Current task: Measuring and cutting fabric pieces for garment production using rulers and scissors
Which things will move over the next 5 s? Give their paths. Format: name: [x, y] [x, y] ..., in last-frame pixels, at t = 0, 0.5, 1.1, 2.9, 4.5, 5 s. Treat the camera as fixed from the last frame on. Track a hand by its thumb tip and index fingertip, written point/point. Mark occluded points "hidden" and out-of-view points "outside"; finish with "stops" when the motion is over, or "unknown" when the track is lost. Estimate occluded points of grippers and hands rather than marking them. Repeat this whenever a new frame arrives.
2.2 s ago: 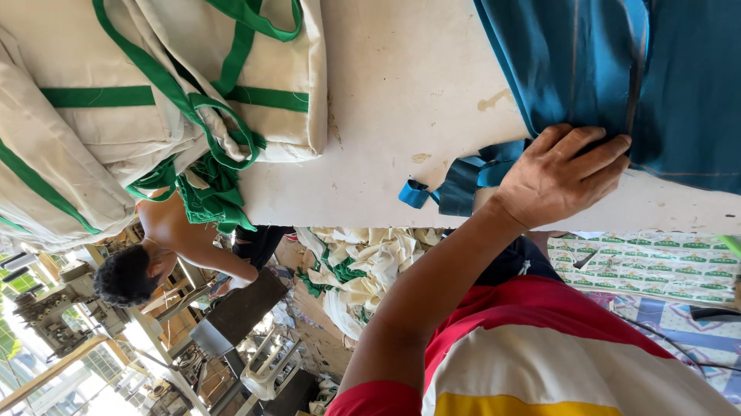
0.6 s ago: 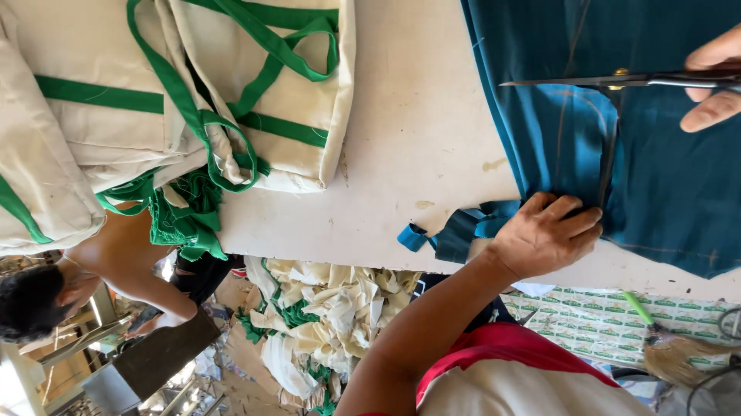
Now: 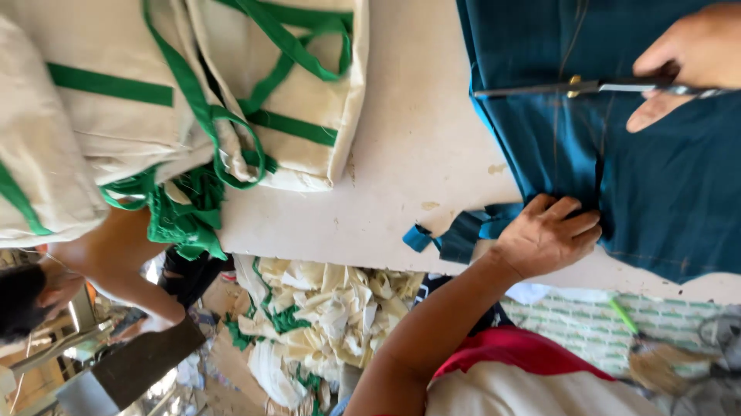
black-handled tailor's scissors: [591, 88] [610, 122] [545, 130] outside outside outside
small teal fabric offcuts: [492, 220] [508, 194] [472, 201] outside hidden hidden
left hand: [594, 227]/[591, 229] [550, 236]/[550, 239] [494, 249]/[488, 250] outside outside outside
right hand: [686, 124]/[729, 88] [618, 167]/[695, 134] [553, 177]/[604, 158] outside outside outside

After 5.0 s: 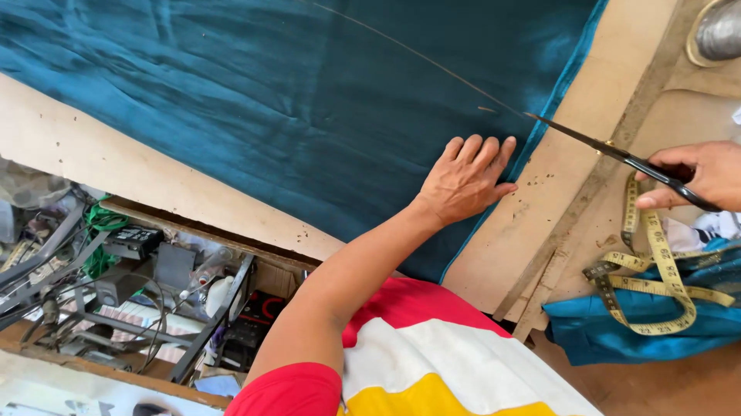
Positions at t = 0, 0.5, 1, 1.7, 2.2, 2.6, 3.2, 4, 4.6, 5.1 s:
black-handled tailor's scissors: [614, 153] [598, 147] [608, 149] [593, 158] [599, 153] [599, 154] [603, 151] [601, 160] [577, 139] [561, 124]
right hand: [635, 204]/[643, 185] [623, 199]/[635, 181] [634, 202]/[639, 175] [604, 211]/[638, 197] [614, 205]/[652, 194] [617, 206]/[642, 189] [618, 203]/[654, 190] [611, 210]/[637, 198] [593, 193]/[619, 182] [578, 181]/[601, 169]

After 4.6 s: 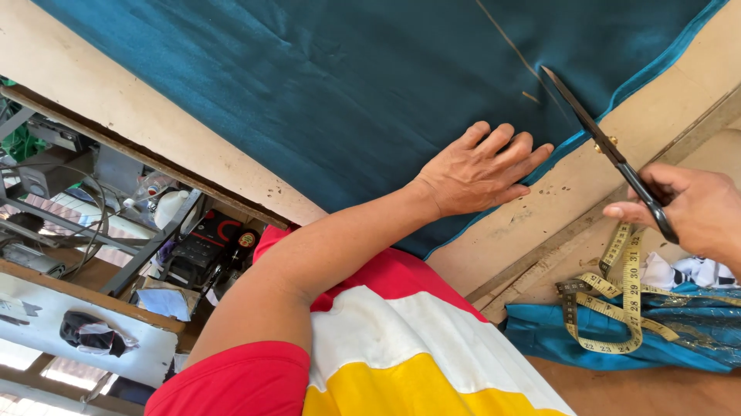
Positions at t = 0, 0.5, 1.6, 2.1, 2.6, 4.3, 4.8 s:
black-handled tailor's scissors: [609, 149] [598, 128] [574, 72] [556, 46] [541, 15] hidden hidden
left hand: [527, 192]/[548, 146] [529, 191]/[549, 146] [527, 194]/[545, 145] [529, 194]/[546, 145] [531, 194]/[548, 145] [547, 194]/[553, 145] [551, 196]/[557, 144]
right hand: [603, 213]/[633, 208] [593, 196]/[621, 189] [570, 150]/[605, 137] [548, 124]/[588, 108] [537, 98]/[596, 75] unknown

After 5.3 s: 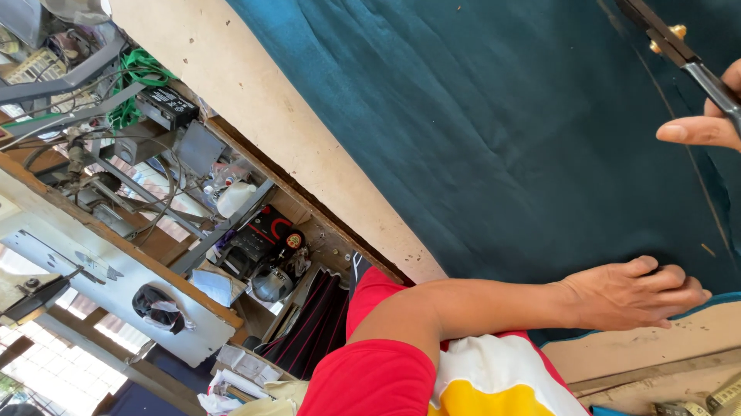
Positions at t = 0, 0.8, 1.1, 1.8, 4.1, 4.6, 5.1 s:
black-handled tailor's scissors: [675, 49] [625, 16] [609, 12] outside hidden hidden [679, 298]
large teal satin remnant: [716, 23] [716, 23] [716, 23] [716, 23] hidden hidden [690, 21]
left hand: [675, 326]/[694, 289] [672, 322]/[674, 289] [670, 324]/[680, 287] [676, 325]/[681, 283] [420, 201]/[427, 187] [291, 53]/[266, 15] [339, 68]/outside
right hand: [671, 132]/[719, 123] [602, 102]/[649, 102] [582, 88]/[632, 92] [564, 31]/[619, 39] unknown

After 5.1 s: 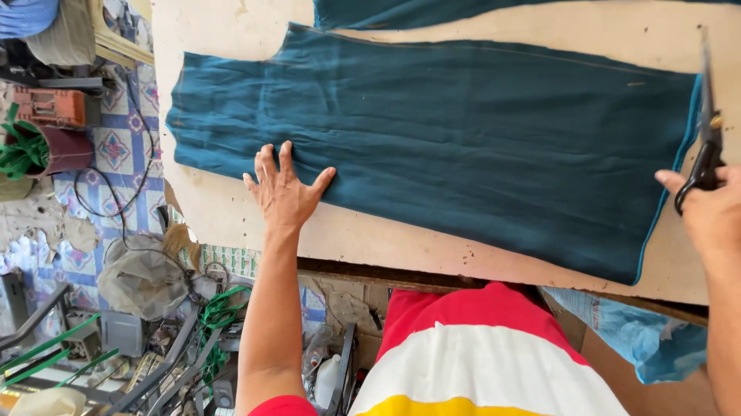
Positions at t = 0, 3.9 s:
long teal satin garment panel: [440, 144] [456, 142]
left hand: [332, 170]/[289, 145] [307, 56]/[308, 63]
right hand: [666, 171]/[708, 184] [710, 53]/[717, 41]

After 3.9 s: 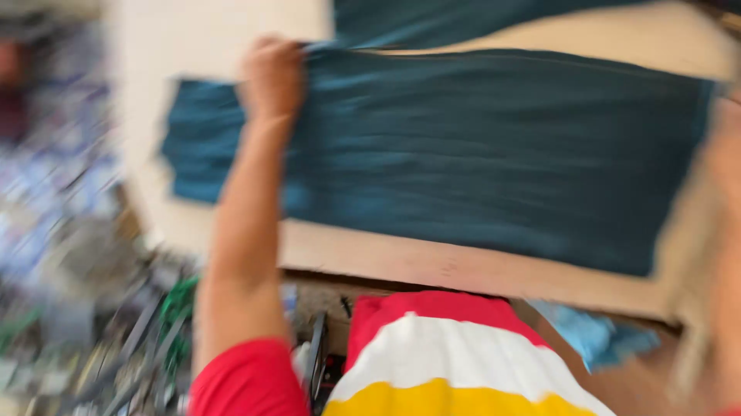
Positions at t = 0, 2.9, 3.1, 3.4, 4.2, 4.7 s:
long teal satin garment panel: [446, 150] [371, 203] [372, 205] [365, 202] [346, 211] [377, 188]
left hand: [296, 52]/[296, 59] [193, 204]/[189, 206] [191, 201]/[187, 203] [189, 203]/[192, 199] [185, 202]/[190, 192] [182, 187]/[183, 176]

